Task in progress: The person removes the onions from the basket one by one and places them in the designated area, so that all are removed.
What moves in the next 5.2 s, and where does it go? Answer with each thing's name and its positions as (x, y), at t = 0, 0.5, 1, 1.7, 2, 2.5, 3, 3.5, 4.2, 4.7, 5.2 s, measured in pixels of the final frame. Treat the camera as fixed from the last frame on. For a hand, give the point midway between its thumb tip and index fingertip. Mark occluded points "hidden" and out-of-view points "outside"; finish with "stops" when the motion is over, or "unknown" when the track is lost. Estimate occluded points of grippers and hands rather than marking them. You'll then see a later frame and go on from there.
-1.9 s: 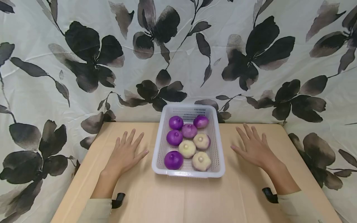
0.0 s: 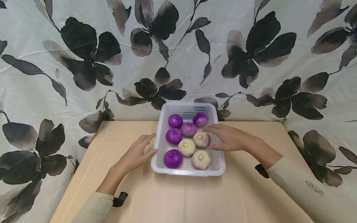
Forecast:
pale onion with purple patches: (201, 160) (201, 160) (201, 160) (201, 160) (202, 161) (202, 161) (202, 161) (202, 158) (206, 142) (217, 130) (229, 121)
right hand: (205, 139) (201, 146) (199, 154) (199, 159) (199, 161) (198, 164) (199, 164) (198, 160) (203, 145) (215, 130) (228, 120)

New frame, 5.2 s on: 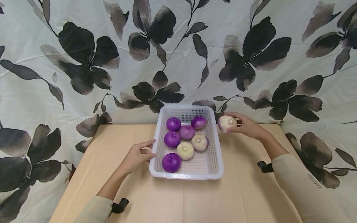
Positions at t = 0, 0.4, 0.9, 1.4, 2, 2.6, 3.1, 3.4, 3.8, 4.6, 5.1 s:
pale onion with purple patches: (227, 124) (234, 121) (229, 127) (227, 129) stops
right hand: (226, 122) (233, 118) (229, 124) (227, 125) (226, 126) unknown

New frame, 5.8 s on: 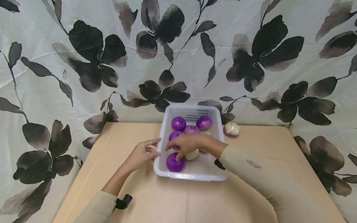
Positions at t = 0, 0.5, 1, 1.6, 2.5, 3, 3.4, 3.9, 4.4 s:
large purple onion: (176, 162) (176, 162) (175, 163) (175, 163) (178, 153) (188, 144) (200, 137) (224, 132) (248, 125)
right hand: (170, 156) (170, 161) (171, 164) (171, 166) (174, 155) (183, 144) (197, 137) (223, 130) (248, 121)

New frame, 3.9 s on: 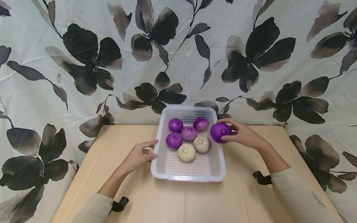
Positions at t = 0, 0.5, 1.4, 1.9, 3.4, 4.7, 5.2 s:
large purple onion: (220, 133) (244, 125) (252, 130) stops
right hand: (219, 130) (244, 121) (254, 125) (255, 125) (258, 124) (220, 123) (196, 130)

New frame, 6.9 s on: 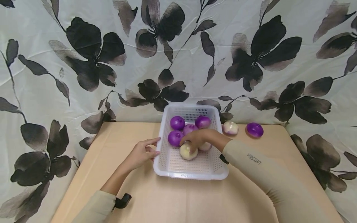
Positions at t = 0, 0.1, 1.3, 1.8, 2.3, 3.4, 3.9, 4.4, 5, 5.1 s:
pale yellow onion: (189, 151) (189, 151) (188, 153) (187, 148) (201, 135) (261, 120) (277, 124) (276, 131) stops
right hand: (184, 150) (185, 150) (184, 154) (183, 149) (197, 135) (262, 117) (279, 120) (282, 127) stops

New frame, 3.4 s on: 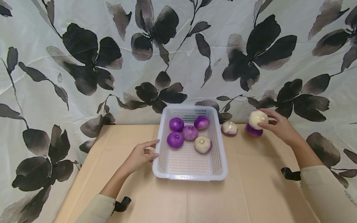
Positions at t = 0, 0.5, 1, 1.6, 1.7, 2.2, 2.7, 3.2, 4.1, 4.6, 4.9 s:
pale yellow onion: (258, 120) (275, 123) (275, 130) stops
right hand: (260, 116) (278, 118) (281, 126) (279, 126) (279, 125) (279, 125) (284, 121) (276, 112) (220, 122) (198, 136) (198, 140)

